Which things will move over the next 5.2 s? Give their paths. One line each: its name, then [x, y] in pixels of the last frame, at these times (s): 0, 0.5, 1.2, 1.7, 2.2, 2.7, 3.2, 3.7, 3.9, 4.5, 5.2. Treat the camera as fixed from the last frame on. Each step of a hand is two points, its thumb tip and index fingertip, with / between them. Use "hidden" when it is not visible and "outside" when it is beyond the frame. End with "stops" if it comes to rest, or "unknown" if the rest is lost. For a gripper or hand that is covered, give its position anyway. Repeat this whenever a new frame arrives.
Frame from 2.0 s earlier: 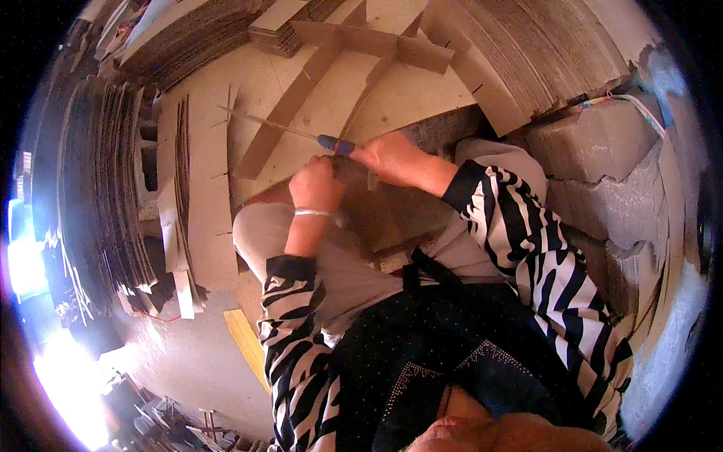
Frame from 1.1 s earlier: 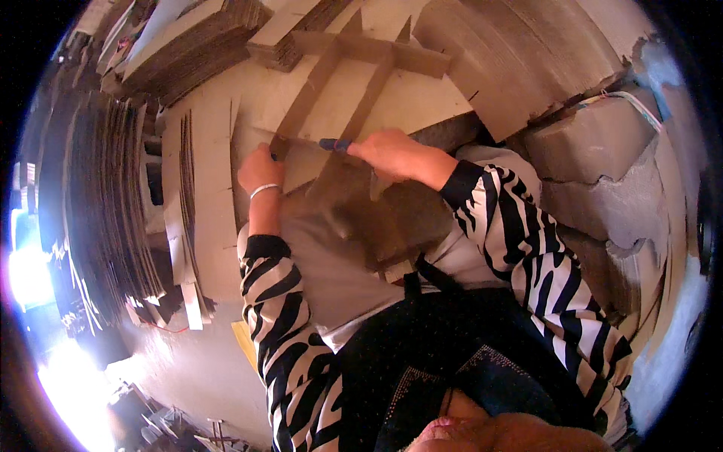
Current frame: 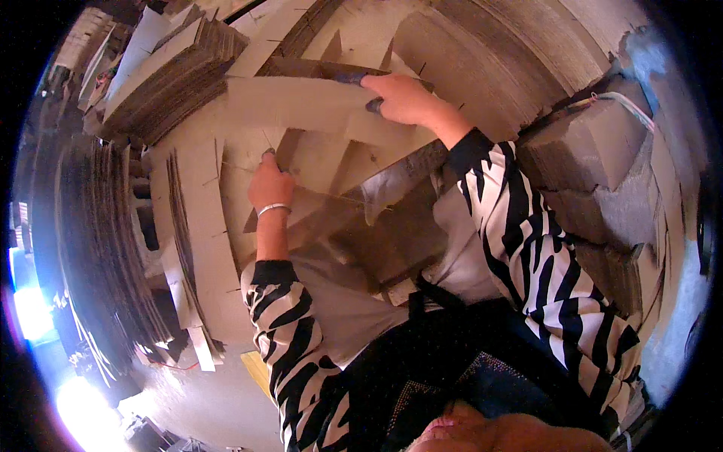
cardboard divider grid: [322, 141] [325, 133] [326, 126] [326, 126] [339, 119] [128, 212] [176, 247] [170, 244] stops
short slotted cardboard strip: [316, 104] [326, 115] [327, 120] [325, 123] hidden hidden hidden hidden hidden hidden hidden
short slotted cardboard strip: hidden hidden hidden hidden hidden [451, 78] [451, 78] [446, 64] [454, 67] [441, 35] [306, 139]
long slotted cardboard strip: [207, 232] [207, 232] [207, 232] [207, 232] [207, 232] [207, 232] [207, 232] [212, 234] [214, 222] [229, 189] [327, 174]
left hand: [278, 172]/[272, 155] [277, 170]/[269, 152] [283, 167]/[273, 158] [277, 161]/[268, 153] [359, 184]/[342, 153] [158, 277]/[142, 257] [194, 281]/[185, 274] [235, 258]/[216, 245] [249, 237]/[223, 229] [231, 199]/[228, 192] [318, 166]/[324, 168]
right hand: [378, 106]/[364, 89] [384, 124]/[370, 114] [387, 136]/[372, 127] [380, 140]/[370, 130] [357, 121]/[352, 129] [397, 89]/[387, 87] [501, 108]/[503, 84] [496, 93]/[496, 82] [502, 94]/[505, 81] [487, 72]/[486, 61] [373, 151]/[362, 147]

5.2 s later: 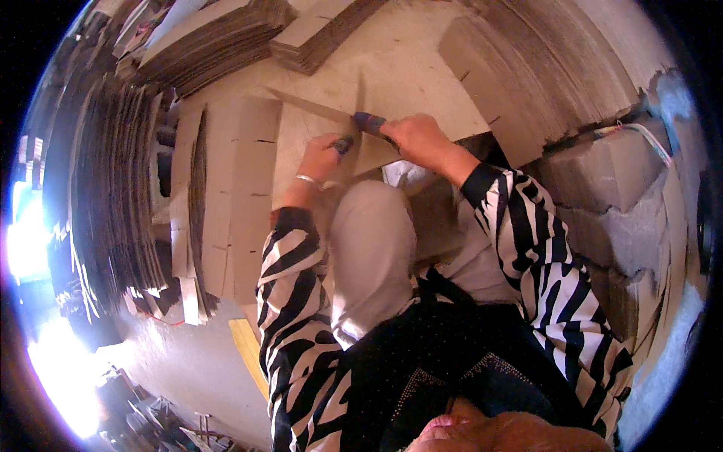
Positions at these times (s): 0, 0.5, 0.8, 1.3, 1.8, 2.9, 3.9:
short slotted cardboard strip: [337, 115] [350, 109] [319, 122] [337, 128] [382, 86] [389, 63] [398, 61]
long slotted cardboard strip: [350, 153] [365, 153] [352, 154] [357, 162] [361, 138] [362, 129] [372, 133]
long slotted cardboard strip: [251, 192] [283, 188] [285, 174] [310, 162] [323, 131] [316, 113] [319, 103]
short slotted cardboard strip: hidden hidden hidden hidden [475, 78] [323, 135] [327, 143]
left hand: [343, 143]/[348, 147] [302, 200]/[290, 177] [290, 183]/[285, 172] [303, 150]/[301, 149] [270, 223]/[253, 201] [285, 160]/[283, 156] [333, 179]/[333, 171]
right hand: [398, 138]/[389, 132] [405, 133]/[391, 124] [390, 143]/[371, 134] [394, 142]/[384, 139] [476, 106]/[488, 81] [384, 146]/[369, 131] [398, 175]/[386, 167]

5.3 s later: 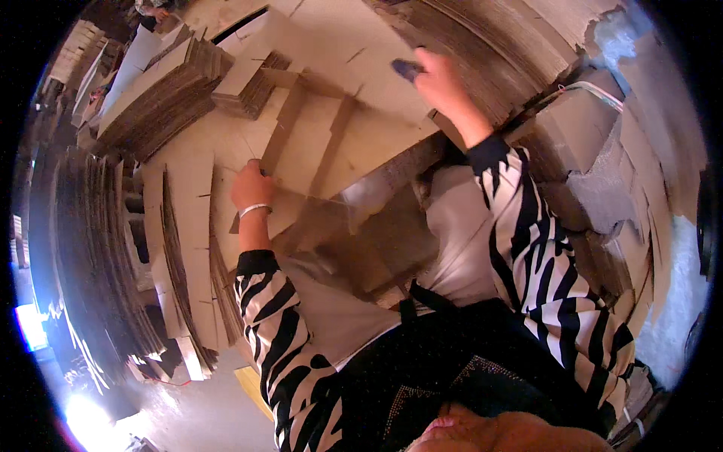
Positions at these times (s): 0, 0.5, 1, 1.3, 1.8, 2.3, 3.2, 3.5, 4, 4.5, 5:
short slotted cardboard strip: [322, 87] hidden hidden hidden hidden hidden [317, 124] hidden hidden hidden hidden
long slotted cardboard strip: [328, 153] [328, 153] [328, 153] [328, 153] [328, 153] [328, 153] [327, 169] [328, 176] hidden hidden hidden
long slotted cardboard strip: [279, 136] [267, 161] [268, 158] [270, 159] [268, 158] [270, 157] [273, 155] [285, 156] [319, 187] [355, 191] [228, 213]
short slotted cardboard strip: [299, 194] [299, 194] [299, 194] [299, 194] [299, 194] [299, 194] [297, 209] [310, 205] hidden hidden hidden
short slotted cardboard strip: [345, 56] [294, 116] [352, 74] [318, 109] [305, 132] [304, 129] [305, 144] hidden hidden hidden hidden
short slotted cardboard strip: hidden [309, 75] [330, 87] [330, 87] [330, 87] [330, 87] [324, 89] [327, 100] [315, 114] [352, 101] [365, 71]
short slotted cardboard strip: hidden hidden hidden hidden hidden hidden hidden [376, 118] [425, 69] stops
left hand: [261, 176]/[258, 169] [262, 181]/[258, 172] [262, 181]/[257, 168] [262, 180]/[258, 166] [263, 180]/[256, 174] [264, 180]/[259, 175] [256, 183]/[252, 172] [289, 184]/[276, 179] [323, 186]/[310, 169] [356, 194]/[341, 161] [189, 243]/[191, 221]
right hand: [407, 68]/[412, 62] [357, 112]/[362, 99] [384, 82]/[390, 79] [385, 116]/[381, 108] [378, 141]/[364, 134] [372, 156]/[362, 148] [382, 98]/[381, 85] [380, 110]/[382, 103] [447, 79]/[451, 70] [358, 116]/[369, 105] [400, 85]/[399, 64]

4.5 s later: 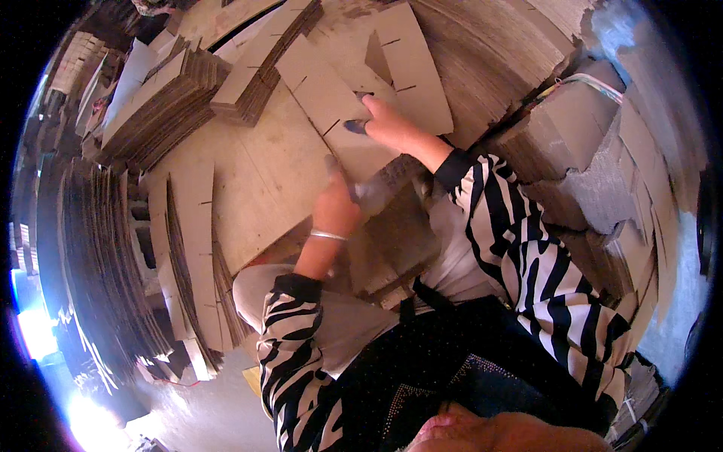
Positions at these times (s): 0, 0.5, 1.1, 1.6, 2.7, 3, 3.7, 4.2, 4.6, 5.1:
long slotted cardboard strip: [345, 198] [221, 228] [164, 277] stops
short slotted cardboard strip: [337, 107] [347, 76] [329, 121] [326, 123] [323, 118] [329, 120] [316, 130] [291, 127] [261, 133] [296, 149]
long slotted cardboard strip: [199, 254] [199, 254] [199, 254] [198, 261] [210, 262] [209, 240] [194, 245] [231, 210] [279, 199] [315, 177]
left hand: [346, 201]/[330, 169] [186, 260]/[187, 238] [193, 316]/[181, 301] [227, 294]/[204, 295] [190, 296]/[181, 288] [194, 251]/[196, 256] [197, 239]/[187, 237] [237, 221]/[236, 212] [274, 198]/[280, 188] [308, 187]/[311, 182]
right hand: [342, 123]/[354, 110] [383, 87]/[380, 66] [382, 139]/[365, 124] [386, 133]/[367, 118] [388, 135]/[371, 121] [390, 134]/[374, 121] [384, 139]/[366, 127] [357, 150]/[344, 143] [334, 157]/[322, 151] [339, 159]/[331, 154]

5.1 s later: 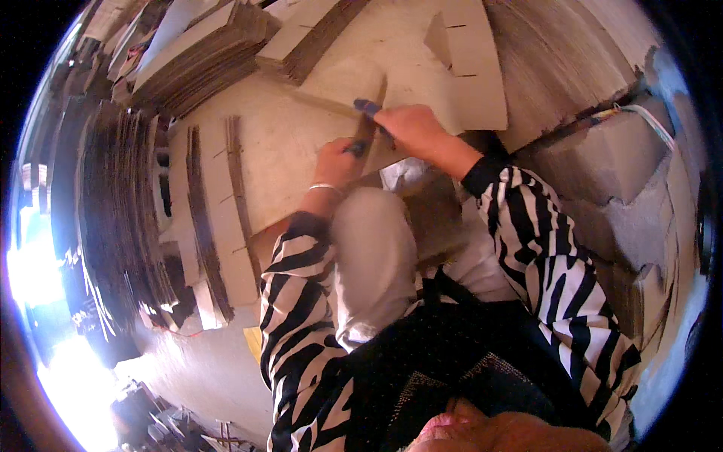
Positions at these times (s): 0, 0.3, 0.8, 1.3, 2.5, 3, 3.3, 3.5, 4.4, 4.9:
short slotted cardboard strip: [348, 110] [347, 99] [291, 119] [335, 109] [386, 72] [391, 68] [386, 69] [391, 70] [385, 63] [391, 52]
short slotted cardboard strip: [477, 62] [477, 62] [477, 62] [477, 62] [316, 125] [317, 137] [313, 139] [310, 137] [315, 141] [321, 138]
long slotted cardboard strip: [361, 141] [371, 145] [348, 142] [365, 144] [364, 120] [378, 109] [340, 158] [337, 162] [350, 141] [367, 123]
long slotted cardboard strip: [224, 209] [223, 185] [254, 163] [308, 141] [316, 148] [306, 139] [302, 133] [307, 121] [311, 115] [321, 107]
left hand: [352, 150]/[356, 145] [254, 154]/[236, 155] [260, 163]/[259, 155] [300, 131]/[299, 121] [290, 173]/[291, 163] [287, 164]/[283, 162] [285, 168]/[280, 160] [308, 183]/[303, 170] [295, 156]/[288, 145] [289, 154]/[286, 149]
right hand: [391, 129]/[384, 122] [409, 129]/[396, 114] [375, 138]/[361, 134] [389, 124]/[378, 119] [371, 146]/[373, 134] [377, 152]/[367, 140] [361, 145]/[354, 136] [356, 148]/[349, 140] [383, 171]/[371, 163] [388, 168]/[371, 155]

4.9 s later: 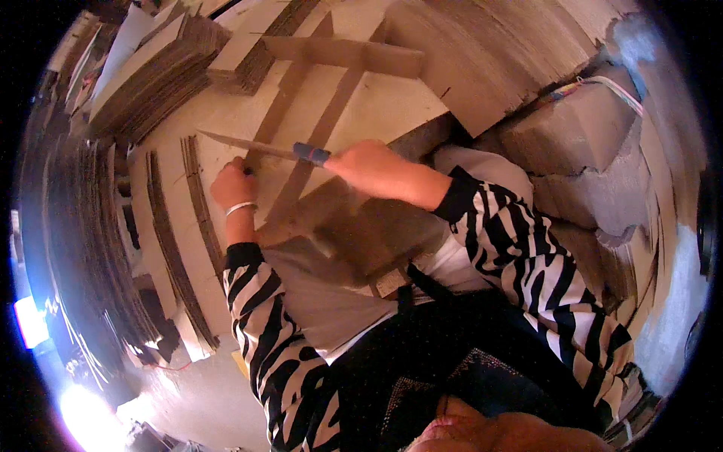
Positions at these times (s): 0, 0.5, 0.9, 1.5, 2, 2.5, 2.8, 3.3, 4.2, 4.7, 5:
short slotted cardboard strip: [277, 151] [278, 155] [278, 171] [278, 171] [278, 171] [278, 171] [278, 171] [274, 163] [287, 167] [280, 167] [281, 166]
long slotted cardboard strip: [322, 130] [325, 131] [307, 154] [307, 154] [307, 154] [307, 154] [307, 154] [316, 144] [325, 121] [331, 115] [330, 108]
long slotted cardboard strip: [273, 119] [270, 120] [276, 110] [257, 130] [250, 142] [256, 135] [262, 134] [269, 121] [269, 121] [270, 106] [271, 107]
short slotted cardboard strip: hidden hidden [439, 70] [303, 71] [295, 89] [280, 82] [293, 73] [296, 79] [306, 101] [312, 111] [317, 116]
short slotted cardboard strip: hidden hidden hidden [315, 39] hidden hidden hidden hidden [413, 42] [404, 65] [402, 65]
left hand: [246, 172]/[243, 167] [234, 191]/[228, 179] [251, 147]/[237, 129] [246, 158]/[242, 138] [243, 160]/[238, 142] [246, 156]/[241, 139] [248, 150]/[237, 132] [306, 158]/[306, 147] [297, 110]/[306, 97] [312, 119]/[317, 97] [308, 115]/[311, 94]
right hand: [349, 173]/[330, 162] [335, 175]/[325, 164] [477, 97]/[482, 77] [359, 73]/[370, 61] [347, 90]/[351, 78] [349, 109]/[357, 102] [368, 101]/[376, 95] [371, 102]/[375, 98] [439, 56]/[443, 42] [435, 75]/[435, 62] [438, 75]/[436, 61]

